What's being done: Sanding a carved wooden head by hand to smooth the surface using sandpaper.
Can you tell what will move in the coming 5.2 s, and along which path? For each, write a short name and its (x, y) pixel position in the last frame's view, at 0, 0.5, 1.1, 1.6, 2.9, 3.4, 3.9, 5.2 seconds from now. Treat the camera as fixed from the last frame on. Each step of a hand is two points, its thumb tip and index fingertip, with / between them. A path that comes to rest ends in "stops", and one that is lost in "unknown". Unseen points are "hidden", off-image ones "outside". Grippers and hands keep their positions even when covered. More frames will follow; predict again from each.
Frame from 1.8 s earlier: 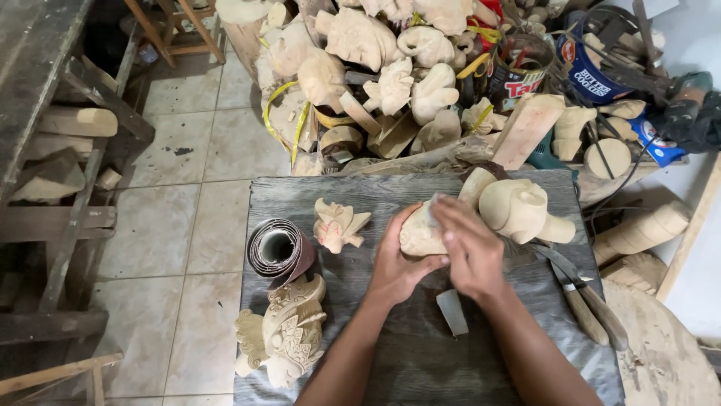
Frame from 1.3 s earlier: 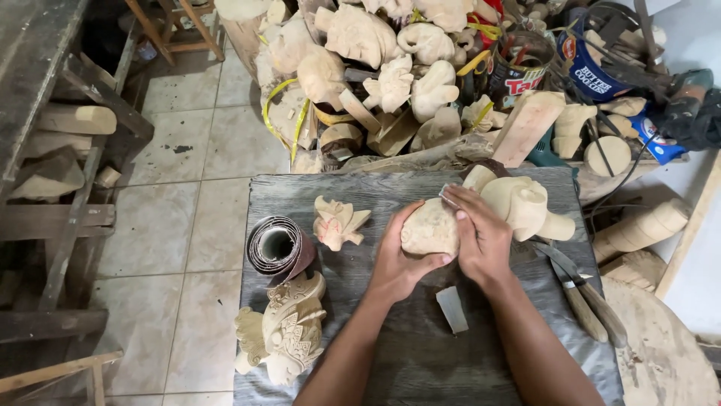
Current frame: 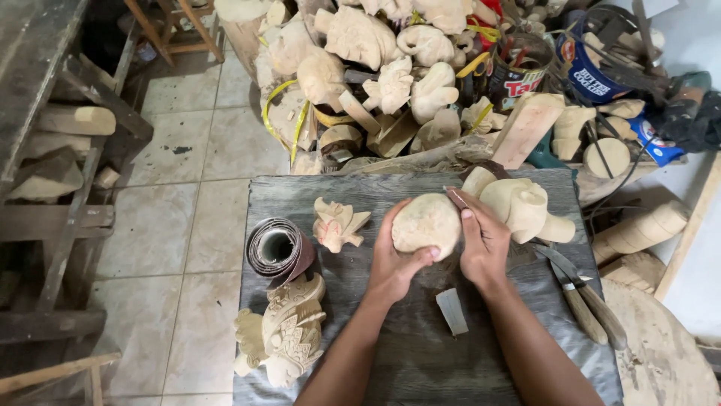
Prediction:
carved wooden head with rounded top: (426, 226) (415, 220) (410, 216) (412, 217) (416, 219) (416, 218) (418, 221) (423, 223)
small folded blue-backed sandpaper piece: (455, 197) (443, 200) (432, 215) (435, 213) (447, 196) (432, 221) (441, 204) (449, 199)
left hand: (439, 252)/(409, 199) (424, 235)/(396, 193) (418, 230)/(391, 195) (421, 234)/(394, 197) (425, 235)/(397, 192) (429, 236)/(400, 195) (434, 240)/(404, 195) (439, 242)/(410, 196)
right hand: (471, 210)/(450, 196) (449, 224)/(442, 200) (437, 234)/(430, 210) (443, 234)/(434, 209) (453, 221)/(444, 197) (436, 241)/(427, 218) (451, 224)/(439, 203) (458, 221)/(445, 200)

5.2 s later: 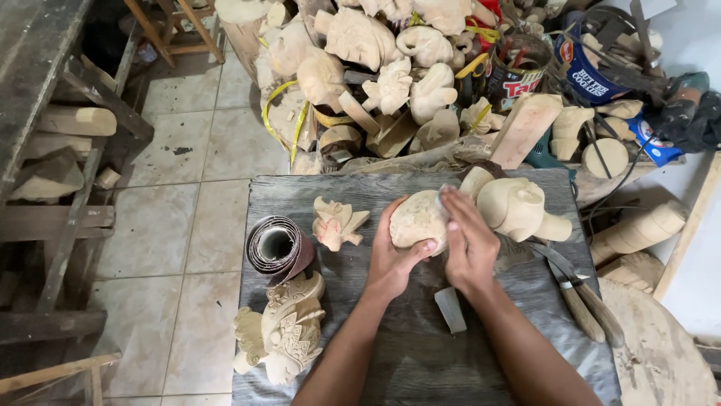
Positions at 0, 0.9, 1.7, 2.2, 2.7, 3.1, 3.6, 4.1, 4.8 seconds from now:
small folded blue-backed sandpaper piece: (444, 198) (437, 204) (445, 197) (433, 212) (443, 200) (442, 202) (435, 209) (436, 206) (431, 209)
left hand: (434, 241)/(406, 196) (436, 243)/(406, 196) (438, 244)/(407, 195) (434, 241)/(404, 196) (436, 244)/(406, 197) (437, 247)/(409, 199) (444, 250)/(412, 199) (446, 255)/(414, 201) (448, 260)/(419, 205)
right hand: (453, 220)/(440, 200) (449, 223)/(437, 201) (453, 217)/(441, 197) (443, 231)/(430, 212) (455, 219)/(441, 199) (454, 222)/(439, 202) (448, 230)/(433, 211) (450, 224)/(435, 204) (446, 230)/(431, 215)

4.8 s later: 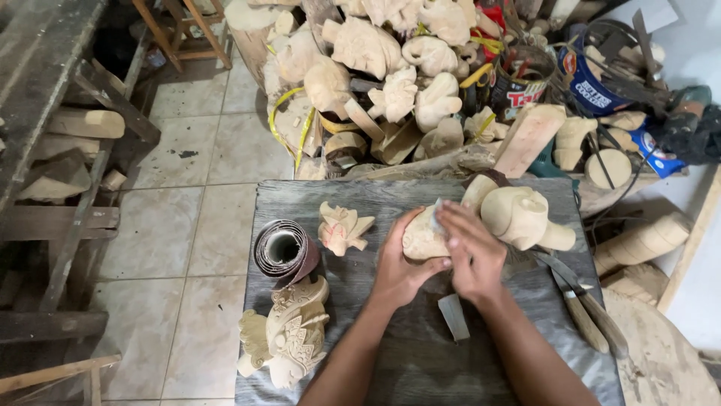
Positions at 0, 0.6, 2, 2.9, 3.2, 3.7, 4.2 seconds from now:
carved wooden head with rounded top: (425, 236) (426, 231) (415, 222) (414, 220) (417, 222) stops
small folded blue-backed sandpaper piece: (437, 215) (448, 204) (431, 229) (431, 227) (437, 220) (436, 220) (448, 206)
left hand: (453, 266)/(424, 211) (447, 258)/(415, 205) (424, 238)/(398, 201) (426, 237)/(396, 199) (431, 237)/(401, 197) stops
right hand: (452, 236)/(437, 221) (461, 223)/(446, 207) (440, 248)/(429, 226) (437, 248)/(429, 226) (446, 239)/(435, 217) (444, 239)/(434, 218) (456, 225)/(446, 204)

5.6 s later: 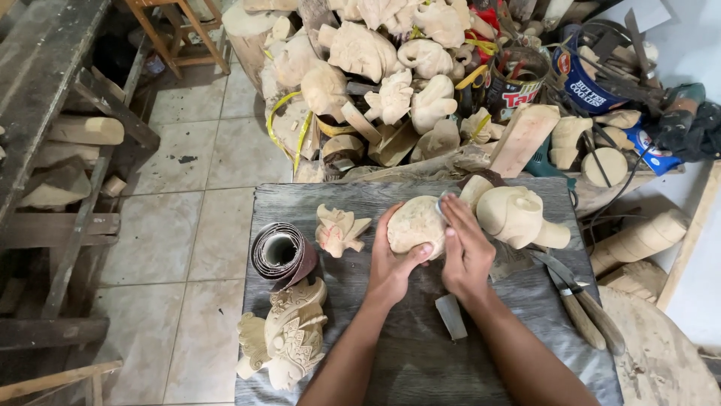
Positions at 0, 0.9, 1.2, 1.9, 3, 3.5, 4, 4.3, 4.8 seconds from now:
small folded blue-backed sandpaper piece: (443, 206) (435, 217) (432, 219) (440, 209) (442, 209) (443, 206) (432, 219) (436, 214) (442, 207)
left hand: (430, 245)/(401, 202) (431, 243)/(400, 202) (430, 243)/(401, 202) (429, 246)/(400, 203) (434, 250)/(402, 204) (442, 257)/(408, 208) (444, 257)/(409, 209) (445, 262)/(410, 211) (446, 264)/(412, 211)
right hand: (451, 227)/(441, 206) (445, 236)/(432, 215) (445, 240)/(433, 218) (451, 230)/(439, 209) (450, 232)/(438, 213) (455, 225)/(440, 206) (444, 240)/(431, 220) (449, 236)/(434, 218) (454, 227)/(438, 211)

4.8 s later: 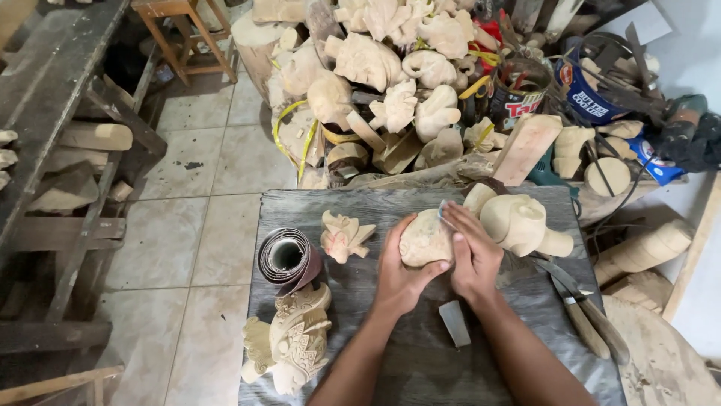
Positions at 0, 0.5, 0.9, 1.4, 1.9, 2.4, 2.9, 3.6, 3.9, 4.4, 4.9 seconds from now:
small folded blue-backed sandpaper piece: (445, 212) (432, 228) (434, 222) (430, 229) (432, 227) (436, 219) (447, 210) (433, 224) (452, 210) stops
left hand: (450, 268)/(415, 215) (449, 265)/(415, 214) (451, 267)/(419, 215) (451, 267)/(421, 215) (452, 268)/(421, 216) (453, 269)/(422, 215) (451, 271)/(421, 216) (450, 273)/(421, 217) (448, 268)/(418, 213) (455, 274)/(401, 218) (431, 248)/(400, 213)
right hand: (457, 232)/(442, 215) (444, 249)/(429, 229) (448, 245)/(431, 228) (443, 252)/(426, 237) (444, 249)/(427, 233) (453, 240)/(434, 227) (463, 226)/(444, 214) (448, 246)/(431, 229) (468, 225)/(453, 210) (471, 223)/(460, 214) (466, 231)/(457, 208)

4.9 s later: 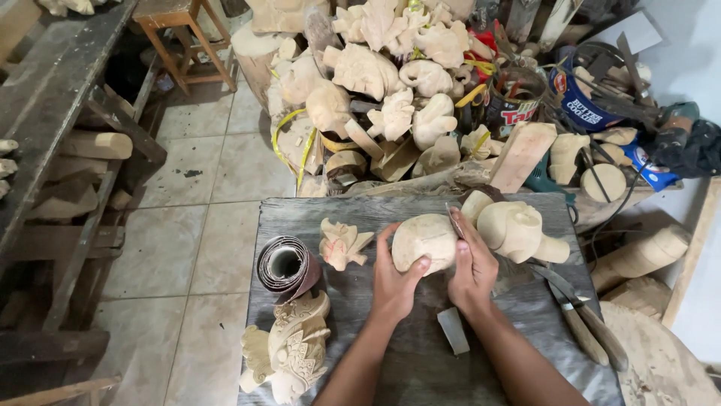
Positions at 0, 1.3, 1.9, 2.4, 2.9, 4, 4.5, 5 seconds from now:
small folded blue-backed sandpaper piece: (454, 220) (440, 218) (423, 233) (447, 212) (436, 223) (435, 225) (423, 238) (429, 231)
left hand: (428, 257)/(397, 222) (439, 259)/(395, 217) stops
right hand: (463, 240)/(453, 217) (449, 239)/(440, 221) (431, 257)/(421, 238) (456, 235)/(445, 216) (444, 246)/(433, 226) (448, 247)/(435, 229) (429, 261)/(419, 239) (436, 255)/(425, 237)

